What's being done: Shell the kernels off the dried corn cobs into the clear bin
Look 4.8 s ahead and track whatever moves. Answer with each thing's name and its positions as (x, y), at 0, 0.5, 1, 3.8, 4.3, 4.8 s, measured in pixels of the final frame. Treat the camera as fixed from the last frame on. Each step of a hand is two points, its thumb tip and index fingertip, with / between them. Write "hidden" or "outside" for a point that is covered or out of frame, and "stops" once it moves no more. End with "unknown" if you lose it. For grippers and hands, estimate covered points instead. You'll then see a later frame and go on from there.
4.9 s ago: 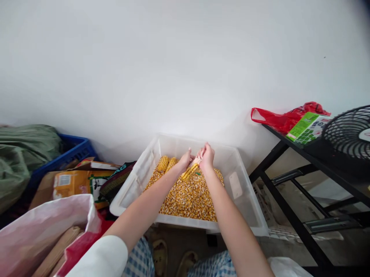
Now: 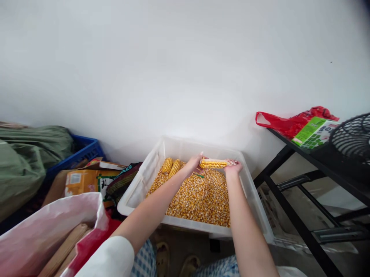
partly shelled corn cob: (216, 163) (217, 163) (215, 165) (202, 163) (204, 165) (200, 165)
left hand: (203, 153)/(209, 159) (207, 154)/(210, 160) (206, 156)/(206, 163) (199, 153)/(204, 163) (199, 151)/(202, 163) unknown

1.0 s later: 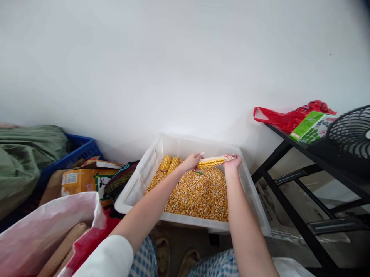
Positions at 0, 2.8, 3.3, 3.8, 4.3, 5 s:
partly shelled corn cob: (213, 162) (200, 160) (202, 161) (199, 162) (202, 159) (207, 159)
left hand: (204, 153)/(205, 160) (197, 150)/(202, 160) (197, 148)/(200, 160) unknown

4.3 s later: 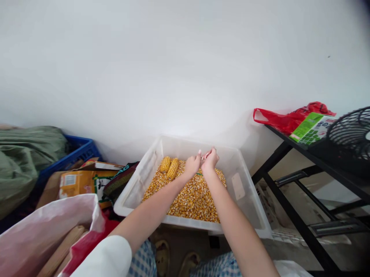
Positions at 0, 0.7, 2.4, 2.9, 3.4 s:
partly shelled corn cob: (201, 160) (206, 160) (202, 162) (205, 161) (209, 159)
right hand: (213, 147)/(209, 155) (224, 151)/(221, 155) (221, 144)/(220, 152) (221, 146)/(218, 153) (231, 151)/(228, 156)

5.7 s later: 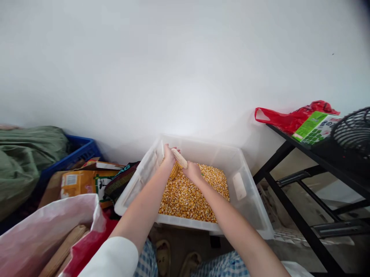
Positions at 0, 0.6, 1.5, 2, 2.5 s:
partly shelled corn cob: (180, 159) (181, 160) (185, 155) (186, 153) (179, 153)
left hand: (167, 145)/(175, 147) (168, 143)/(176, 146) (178, 139)/(184, 139) (178, 138)/(186, 137) unknown
right hand: (184, 168)/(184, 167) (180, 173)/(183, 171) (180, 166)/(185, 168) (180, 163)/(184, 165) (179, 166)/(183, 157)

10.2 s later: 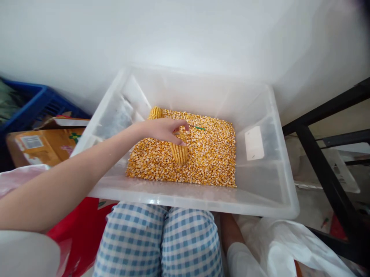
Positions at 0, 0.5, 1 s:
full yellow corn cob: (179, 149) (184, 151) (187, 139)
left hand: (183, 144)/(188, 131) (188, 151)/(193, 135) (192, 115)/(200, 116)

